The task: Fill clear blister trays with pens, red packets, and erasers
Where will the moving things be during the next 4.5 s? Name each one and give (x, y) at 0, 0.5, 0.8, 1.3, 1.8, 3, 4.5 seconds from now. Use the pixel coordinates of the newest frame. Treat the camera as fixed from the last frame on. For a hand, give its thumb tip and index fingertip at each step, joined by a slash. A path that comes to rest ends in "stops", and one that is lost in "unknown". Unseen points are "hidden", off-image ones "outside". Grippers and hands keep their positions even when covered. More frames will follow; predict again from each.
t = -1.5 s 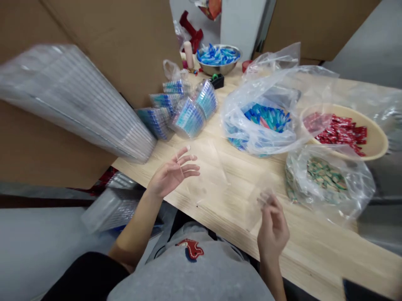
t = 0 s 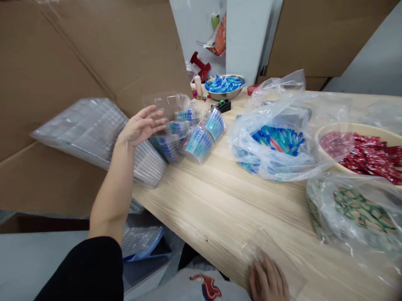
clear blister tray: (166, 112) (162, 119) (168, 137) (165, 141) (164, 141) hidden hidden
clear blister tray: (274, 263) (273, 264) (272, 265) (272, 264) (271, 265) (246, 225) (241, 249)
clear blister tray: (274, 263) (273, 265) (272, 266) (272, 265) (271, 267) (248, 226) (244, 250)
left hand: (154, 122)/(154, 108) (156, 121)/(162, 115) (164, 138)/(169, 136) (173, 140)/(173, 138) (166, 137)/(166, 138) (242, 252)/(243, 245) (238, 276)/(242, 240)
right hand: (252, 270)/(255, 262) (251, 272)/(254, 262) (252, 271)/(254, 262) (251, 271)/(254, 264) (252, 269)/(254, 263) (256, 234)/(253, 235) (242, 257)/(236, 255)

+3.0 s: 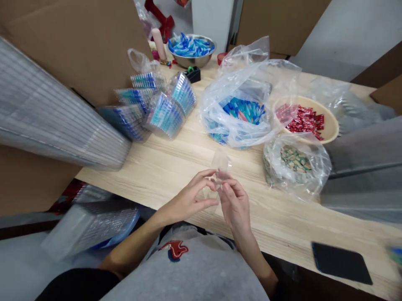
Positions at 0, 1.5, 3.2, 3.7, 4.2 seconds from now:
clear blister tray: (217, 180) (211, 193) (124, 56) (143, 81) (146, 78)
clear blister tray: (219, 181) (214, 194) (238, 208) (239, 203) (240, 196)
left hand: (214, 201)/(215, 196) (209, 215)/(212, 187) (102, 54)/(109, 51) (132, 95)/(140, 93) (138, 88)/(142, 82)
right hand: (224, 184)/(222, 186) (211, 199)/(207, 199) (228, 218)/(229, 215) unknown

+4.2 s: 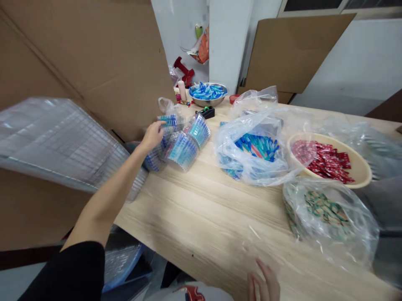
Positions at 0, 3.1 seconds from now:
clear blister tray: (259, 250) (192, 157)
left hand: (161, 130)/(165, 124) (196, 171)/(198, 174)
right hand: (250, 277)/(248, 274) (248, 288)/(244, 276)

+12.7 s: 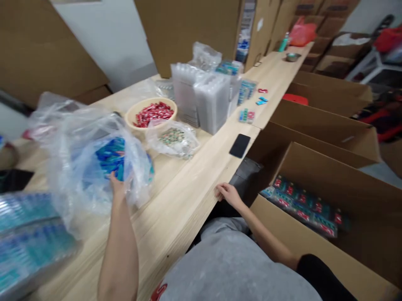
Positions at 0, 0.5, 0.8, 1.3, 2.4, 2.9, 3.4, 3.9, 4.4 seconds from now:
short stack of clear blister trays: hidden hidden hidden hidden hidden outside (138, 226) (169, 209) (164, 206)
left hand: (126, 171)/(120, 168) (154, 213)/(153, 204) (119, 258)/(121, 246) unknown
right hand: (217, 186)/(215, 191) (193, 193)/(190, 190) (175, 206)/(173, 205) (176, 195)/(175, 191) (170, 206)/(171, 206) (169, 204)/(170, 204) (151, 188)/(148, 207) (159, 199)/(158, 179) (162, 211)/(159, 177)

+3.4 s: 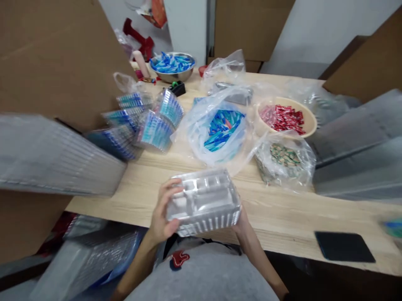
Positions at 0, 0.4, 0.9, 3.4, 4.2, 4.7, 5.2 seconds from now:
short stack of clear blister trays: (203, 201) (223, 212) (223, 206) (258, 215) (253, 215) (273, 224) (255, 215)
left hand: (173, 219)/(174, 183) (210, 224)/(210, 190) (220, 216)/(212, 188) (260, 222)/(249, 194) (260, 221)/(248, 191) unknown
right hand: (233, 187)/(213, 190) (231, 203)/(238, 181) (222, 213)/(240, 181) (261, 234)/(265, 203) (328, 251)/(331, 249) (271, 247)/(272, 214) (259, 243)/(265, 209)

